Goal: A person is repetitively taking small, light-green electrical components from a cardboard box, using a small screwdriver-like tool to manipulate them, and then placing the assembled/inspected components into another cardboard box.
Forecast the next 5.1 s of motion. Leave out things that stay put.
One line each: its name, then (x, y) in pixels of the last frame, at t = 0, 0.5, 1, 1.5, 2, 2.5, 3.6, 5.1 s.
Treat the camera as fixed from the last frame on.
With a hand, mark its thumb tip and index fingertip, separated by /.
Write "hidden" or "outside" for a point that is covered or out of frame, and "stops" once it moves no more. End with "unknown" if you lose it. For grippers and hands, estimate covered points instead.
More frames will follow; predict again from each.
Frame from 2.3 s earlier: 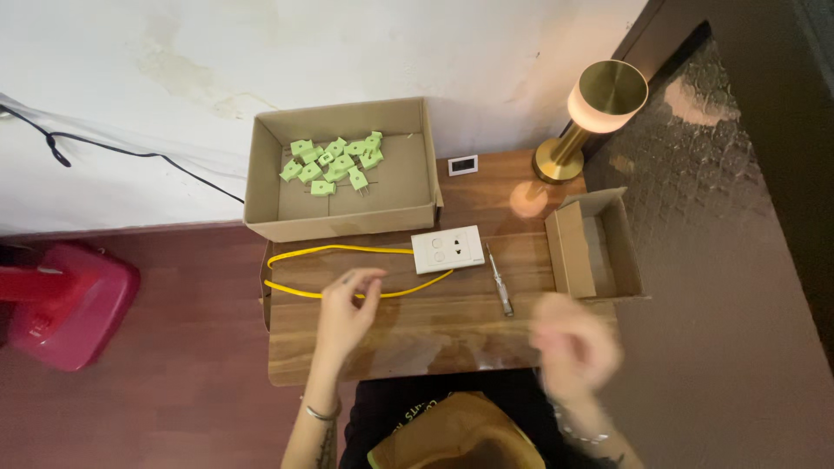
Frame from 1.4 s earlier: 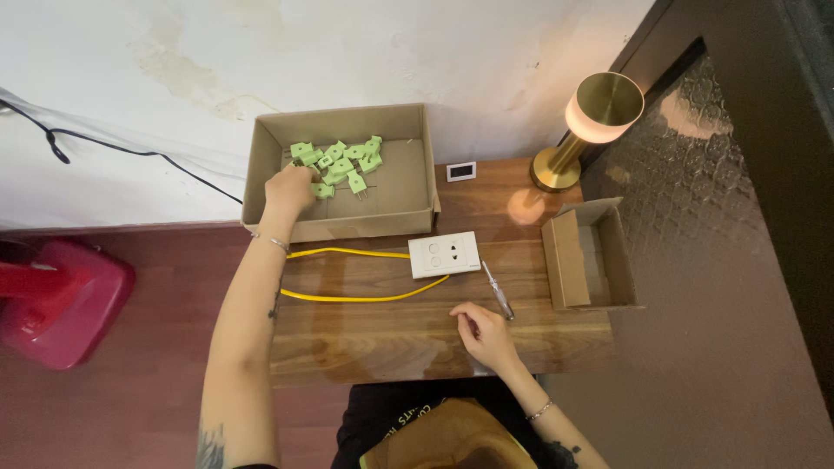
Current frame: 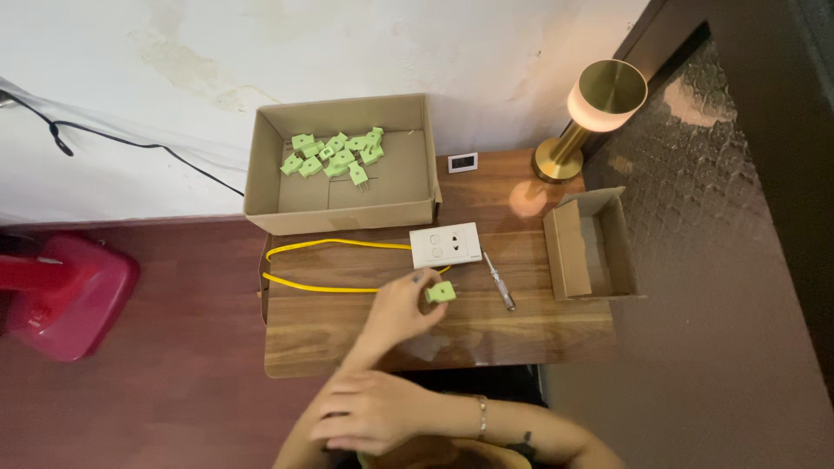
light-green plug body: (442, 292) (456, 298) stops
clear-handled tester screwdriver: (499, 281) (499, 281) (499, 281) (499, 281) (499, 281) (500, 282) (493, 284) (473, 286)
left hand: (443, 305)/(439, 287) (460, 309)/(452, 290) stops
right hand: (326, 445)/(314, 435) outside (322, 468)/(332, 461) (341, 460)/(332, 456) (490, 305)/(490, 292) (498, 292)/(511, 296) (478, 287)/(488, 285) (465, 290)/(466, 285)

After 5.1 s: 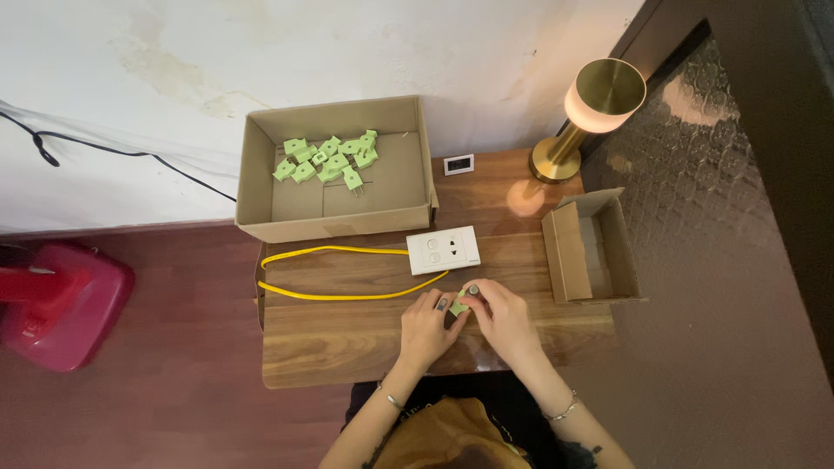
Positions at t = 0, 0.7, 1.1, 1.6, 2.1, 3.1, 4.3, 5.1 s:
right hand: (463, 297)/(464, 292) (459, 304)/(468, 294) (473, 293)/(465, 293) (462, 301)/(468, 291) (462, 309)/(460, 281) (457, 312)/(461, 300) stops

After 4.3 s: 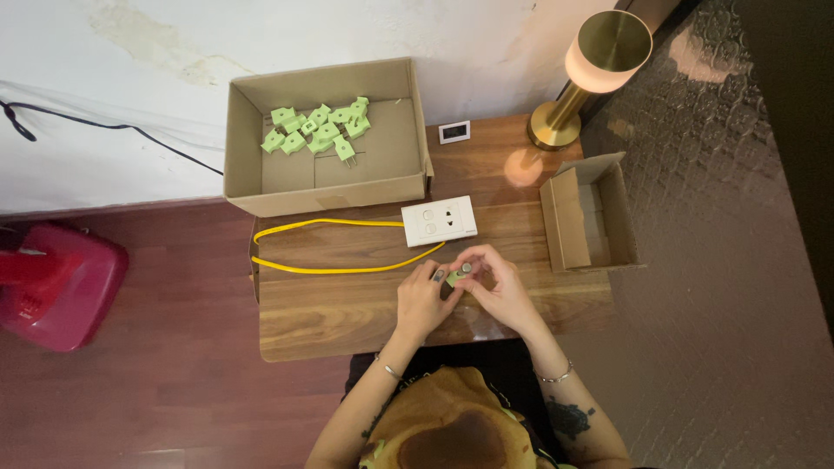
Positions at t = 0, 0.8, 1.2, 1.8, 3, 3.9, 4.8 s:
right hand: (450, 282)/(456, 258) (451, 281)/(458, 260) (466, 271)/(455, 263) (458, 275)/(459, 264) (465, 274)/(452, 256) (461, 276)/(457, 249) (457, 274)/(460, 256)

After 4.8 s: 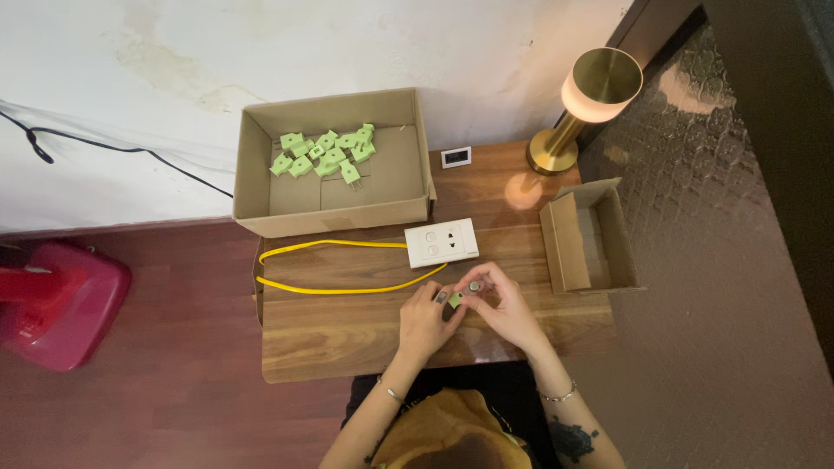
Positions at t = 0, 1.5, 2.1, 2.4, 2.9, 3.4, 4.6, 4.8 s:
clear-handled tester screwdriver: (472, 288) (467, 289) (471, 286) (472, 289) (473, 290) (503, 270) (506, 250) (508, 255)
right hand: (459, 295)/(462, 278) (460, 302)/(459, 273) (471, 288)/(459, 279) (457, 303)/(459, 279) (465, 295)/(460, 284) (498, 274)/(505, 266) (501, 280)/(498, 276) (482, 294)/(476, 286)

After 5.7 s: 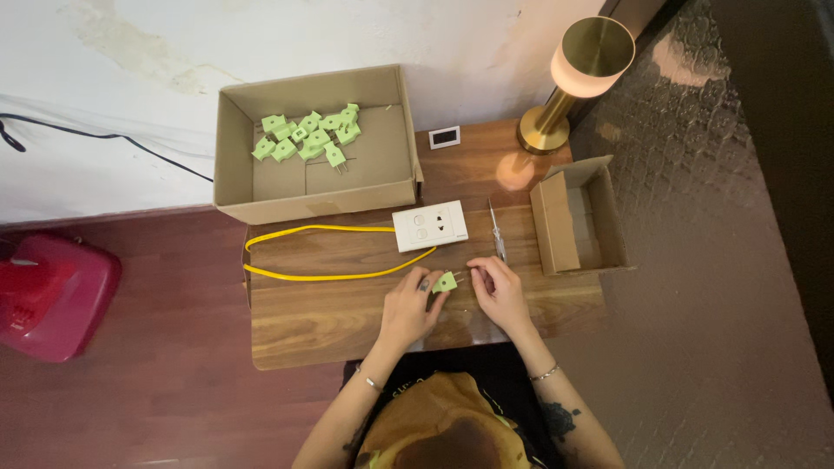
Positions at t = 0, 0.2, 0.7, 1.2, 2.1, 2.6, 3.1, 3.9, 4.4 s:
light-green plug cover: hidden hidden (448, 284) (449, 285) (450, 286) (458, 263) (458, 263) (456, 264) (459, 255)
right hand: (475, 272)/(468, 267) (469, 278)/(463, 268) (456, 298)/(453, 278) (455, 298)/(451, 277) (457, 300)/(454, 278) (466, 277)/(463, 257) (469, 270)/(458, 256) (468, 270)/(458, 263) (471, 268)/(465, 262)

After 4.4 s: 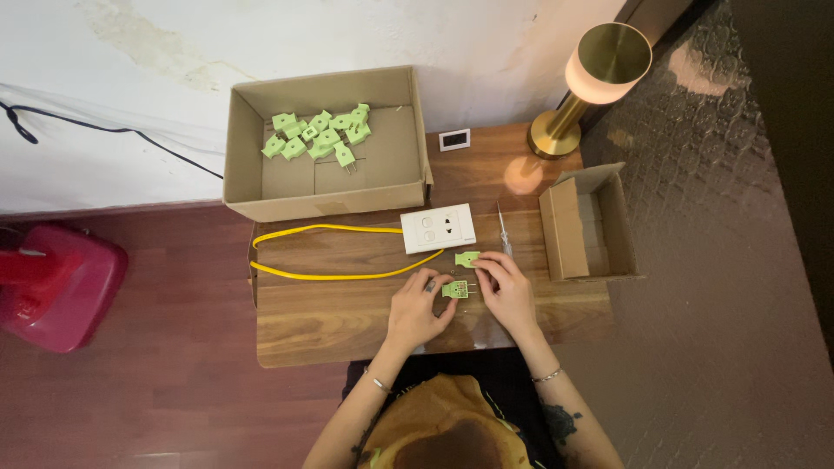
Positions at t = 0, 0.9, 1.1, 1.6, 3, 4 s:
right hand: (478, 272)/(473, 266) (478, 284)/(473, 280) stops

